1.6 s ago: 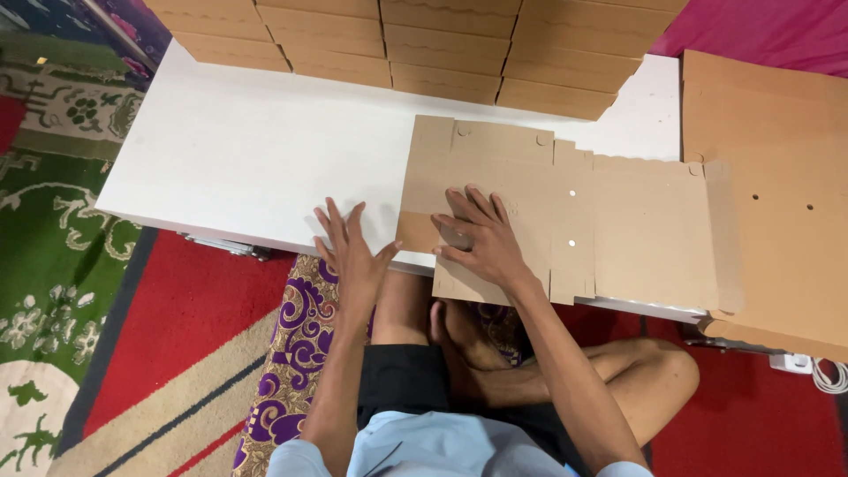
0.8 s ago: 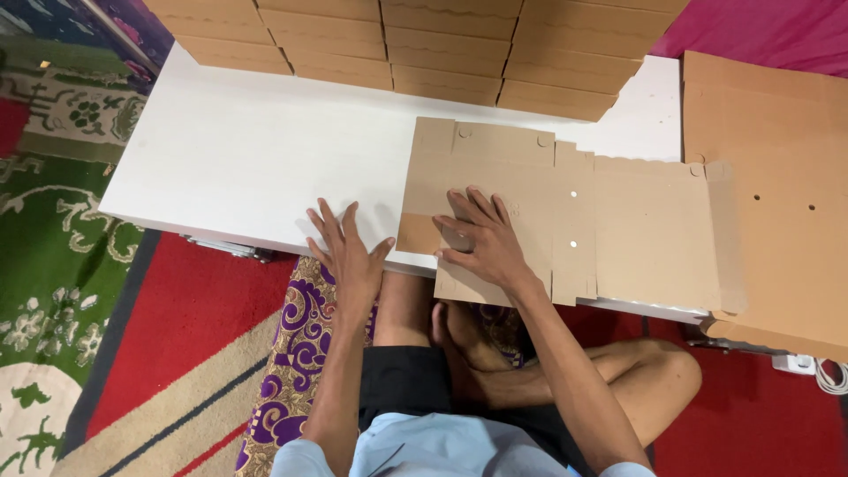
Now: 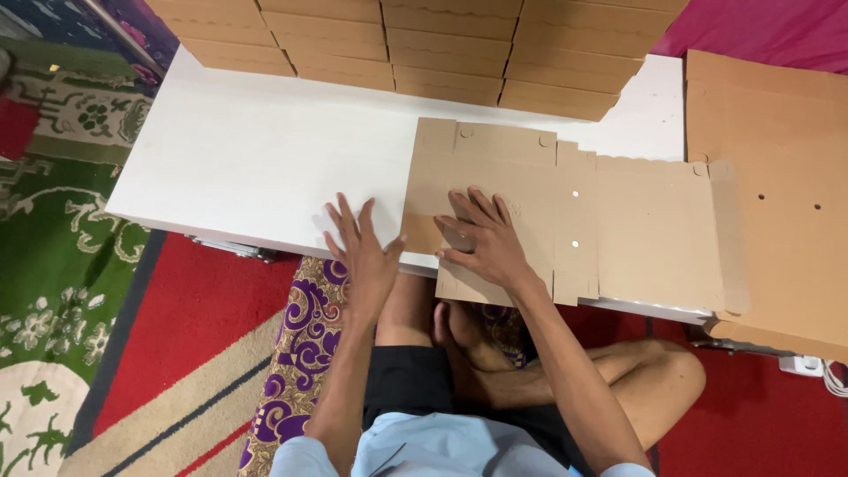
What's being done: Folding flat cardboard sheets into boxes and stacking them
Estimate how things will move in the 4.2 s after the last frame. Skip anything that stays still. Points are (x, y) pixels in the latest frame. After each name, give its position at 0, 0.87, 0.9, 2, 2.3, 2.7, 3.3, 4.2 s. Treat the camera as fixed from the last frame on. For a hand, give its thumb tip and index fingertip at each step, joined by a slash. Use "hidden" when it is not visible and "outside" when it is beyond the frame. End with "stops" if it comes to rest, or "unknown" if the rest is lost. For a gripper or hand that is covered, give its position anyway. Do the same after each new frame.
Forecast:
left hand: (405, 238)/(371, 200) (441, 250)/(401, 204) (442, 250)/(401, 204) (400, 242)/(361, 202) (439, 250)/(401, 208) (391, 250)/(362, 215) (404, 247)/(363, 208) (394, 244)/(364, 208)

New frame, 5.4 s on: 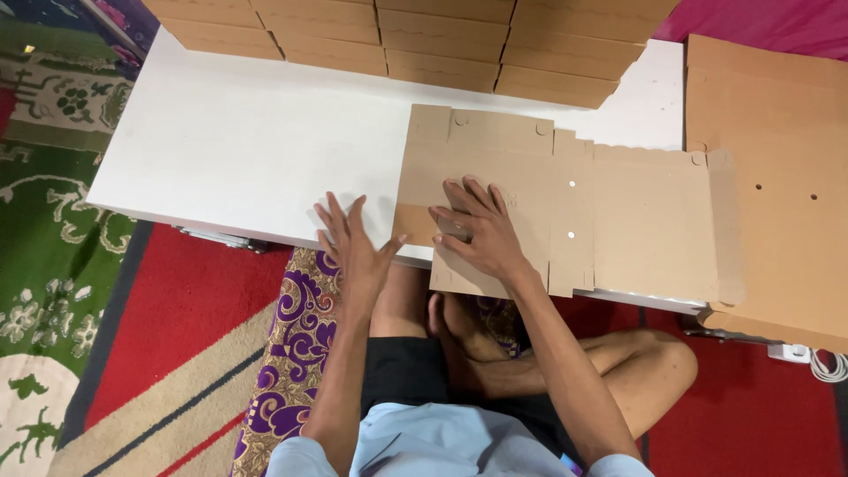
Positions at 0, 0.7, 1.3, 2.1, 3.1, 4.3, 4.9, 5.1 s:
left hand: (404, 239)/(363, 196) (391, 238)/(352, 199) (410, 242)/(377, 197) (391, 243)/(399, 218) (411, 230)/(383, 203) (377, 234)/(344, 198) (400, 239)/(363, 199) (429, 231)/(391, 193)
right hand: (432, 239)/(434, 212) (435, 235)/(434, 210) (437, 233)/(435, 212) (411, 244)/(423, 198) (427, 247)/(433, 206) stops

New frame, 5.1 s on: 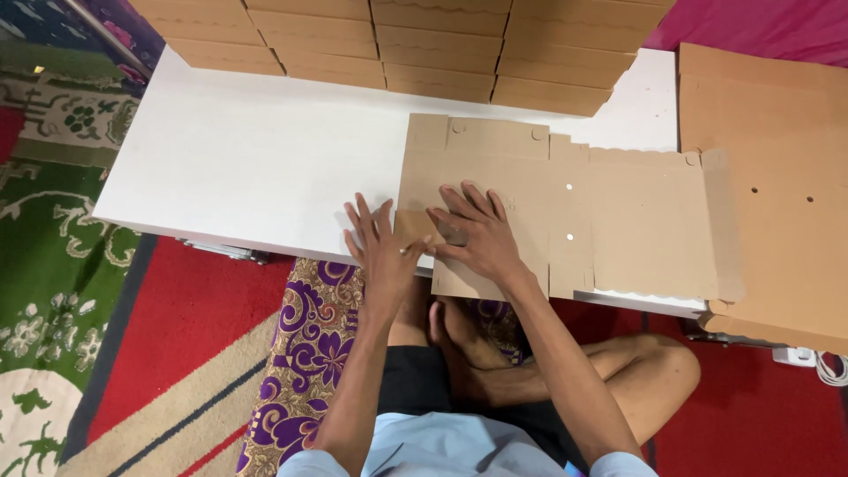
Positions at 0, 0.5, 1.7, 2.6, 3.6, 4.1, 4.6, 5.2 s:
left hand: (428, 238)/(391, 202) (384, 237)/(358, 204) (391, 240)/(385, 211) (394, 249)/(398, 236) (388, 247)/(397, 234) (394, 245)/(400, 235) (387, 243)/(372, 225) (386, 239)/(345, 207)
right hand: (428, 251)/(432, 210) (429, 253)/(431, 212) (433, 250)/(439, 214) (428, 245)/(431, 224) (425, 251)/(435, 236) stops

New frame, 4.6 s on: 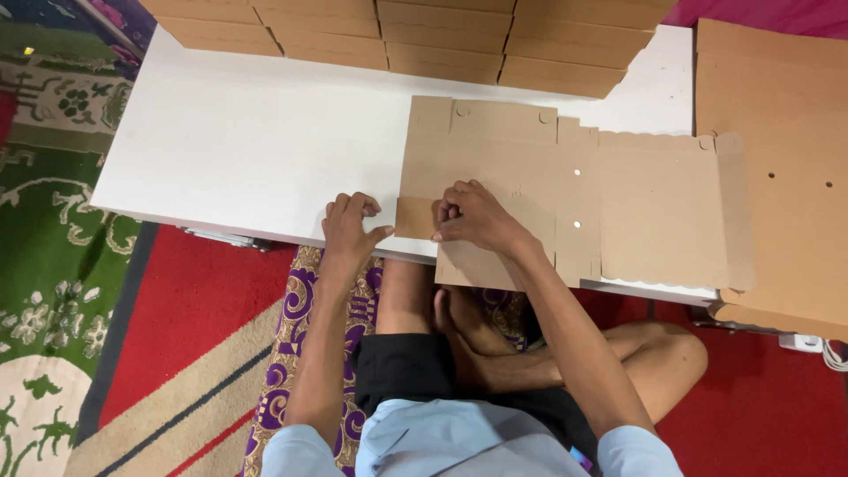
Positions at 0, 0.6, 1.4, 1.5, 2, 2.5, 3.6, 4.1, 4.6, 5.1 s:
left hand: (392, 232)/(376, 214) (391, 229)/(349, 196) (394, 234)/(399, 220) (393, 234)/(399, 219) (424, 232)/(398, 211) (428, 231)/(384, 198) (395, 234)/(381, 199) (423, 234)/(396, 192) (421, 236)/(382, 188) (420, 232)/(375, 187)
right hand: (433, 243)/(441, 226) (437, 242)/(442, 226) (413, 237)/(436, 221) (408, 238)/(434, 220) (431, 241)/(436, 225) (430, 242)/(436, 224) (405, 237)/(436, 219) (428, 246)/(434, 226) stops

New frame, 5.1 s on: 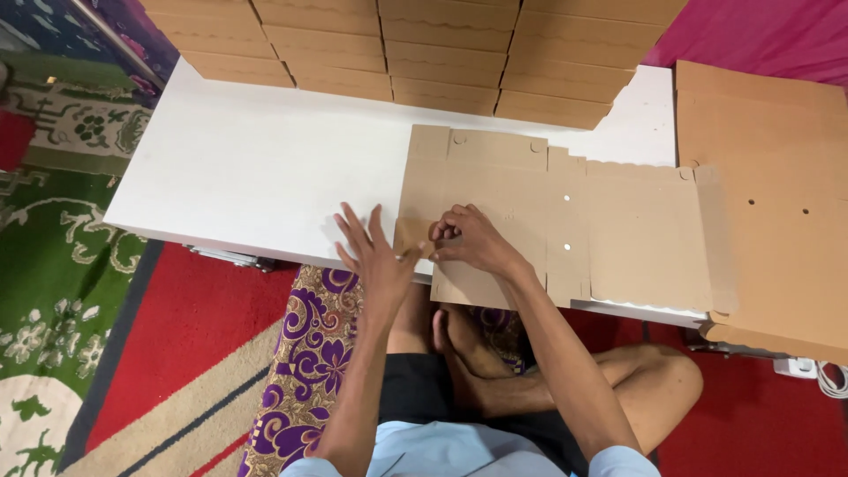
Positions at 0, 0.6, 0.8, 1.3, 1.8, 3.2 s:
left hand: (422, 249)/(380, 207) (429, 247)/(388, 204) (419, 249)/(381, 207) (394, 249)/(363, 215) (400, 246)/(367, 210) (416, 249)/(375, 208)
right hand: (430, 262)/(436, 242) (430, 260)/(435, 239) (432, 261)/(437, 242) (414, 255)/(434, 240) (429, 261)/(434, 242) (427, 260)/(433, 239)

